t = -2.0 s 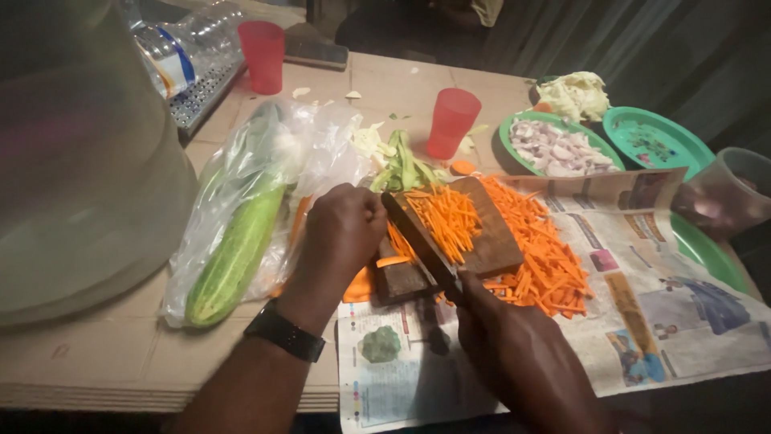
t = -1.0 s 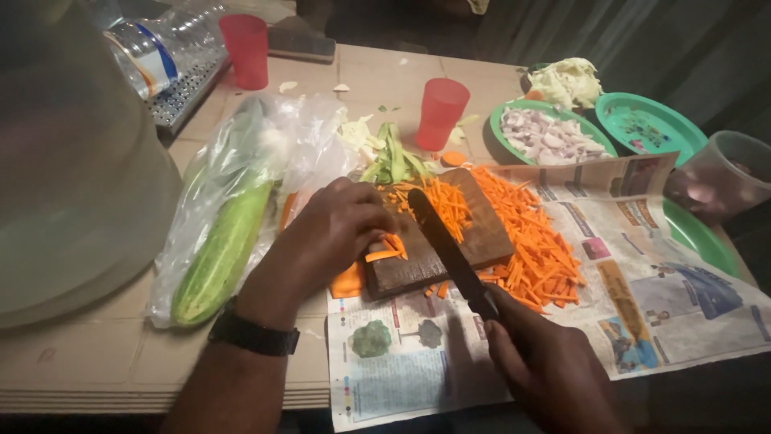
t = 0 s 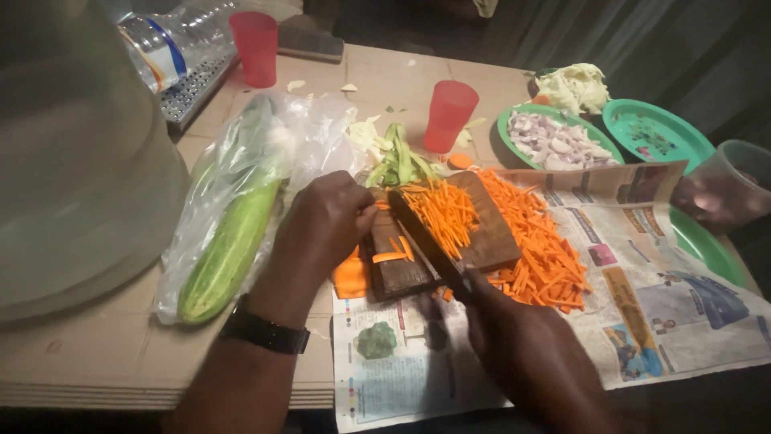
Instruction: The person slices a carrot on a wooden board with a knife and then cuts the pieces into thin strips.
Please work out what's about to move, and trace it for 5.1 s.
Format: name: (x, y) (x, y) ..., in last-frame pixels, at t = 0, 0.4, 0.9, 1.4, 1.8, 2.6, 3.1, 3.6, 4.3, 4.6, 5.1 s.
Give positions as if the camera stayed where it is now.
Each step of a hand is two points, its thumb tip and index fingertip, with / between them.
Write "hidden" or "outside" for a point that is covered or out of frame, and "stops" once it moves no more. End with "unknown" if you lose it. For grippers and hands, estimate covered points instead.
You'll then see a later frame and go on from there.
dark-bladed kitchen knife: (431, 248) (430, 245) (422, 241) (422, 235) (439, 229) (434, 237) (434, 249) (422, 248) (433, 245) (414, 245) (417, 243)
right hand: (471, 316)/(465, 269) (462, 313)/(458, 270) (453, 307)/(451, 264) (455, 303)/(452, 255) (472, 303)/(477, 259) (469, 322)/(470, 269) (474, 324)/(466, 283) (462, 315)/(453, 270) (467, 321)/(463, 272) (447, 313)/(444, 265) (449, 317)/(452, 266)

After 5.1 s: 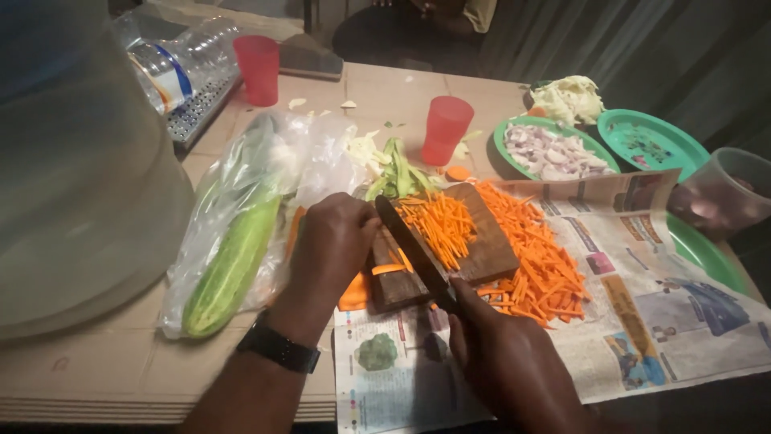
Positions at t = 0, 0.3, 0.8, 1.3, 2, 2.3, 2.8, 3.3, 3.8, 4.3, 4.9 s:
dark-bladed kitchen knife: (418, 256) (419, 255) (433, 257) (464, 256) (461, 264) (433, 260) (431, 255) (434, 255) (425, 256) (435, 257) (440, 247)
few short carrot sticks: (389, 268) (389, 268) (389, 268) (402, 261) (387, 230) (379, 219) (378, 225) (380, 227) (383, 225) stops
left hand: (379, 222)/(371, 218) (376, 219)/(368, 219) (365, 200)/(361, 199) (403, 272)/(408, 251) (386, 242)/(375, 234) (375, 224)/(363, 217) (374, 216)/(368, 211) (371, 229)/(368, 221) (380, 226)/(376, 221) stops
right hand: (450, 328)/(452, 278) (461, 319)/(451, 276) (475, 330)/(472, 285) (505, 329)/(507, 295) (506, 343)/(504, 303) (466, 330)/(472, 289) (464, 324)/(468, 280) (468, 322)/(473, 279) (457, 322)/(462, 276) (483, 340)/(483, 289) (469, 330)/(470, 275)

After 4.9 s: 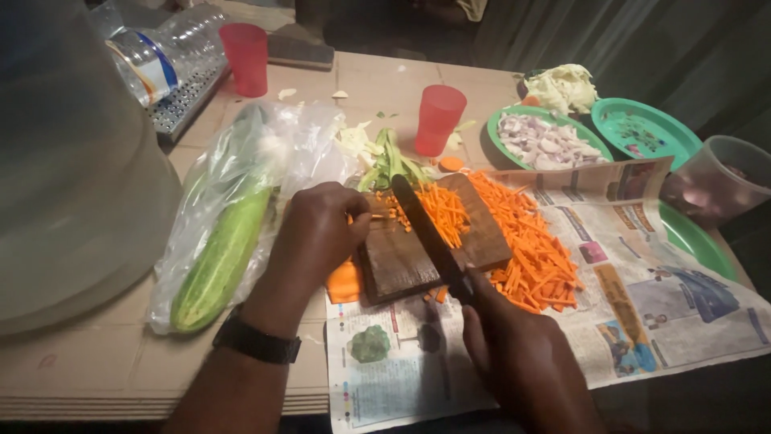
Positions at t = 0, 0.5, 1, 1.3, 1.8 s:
dark-bladed kitchen knife: (432, 239) (413, 253) (415, 252) (433, 272) (432, 268)
right hand: (462, 323)/(463, 268) (449, 325)/(449, 281) (457, 325)/(454, 280) (490, 338)/(477, 299) (482, 335)/(479, 300)

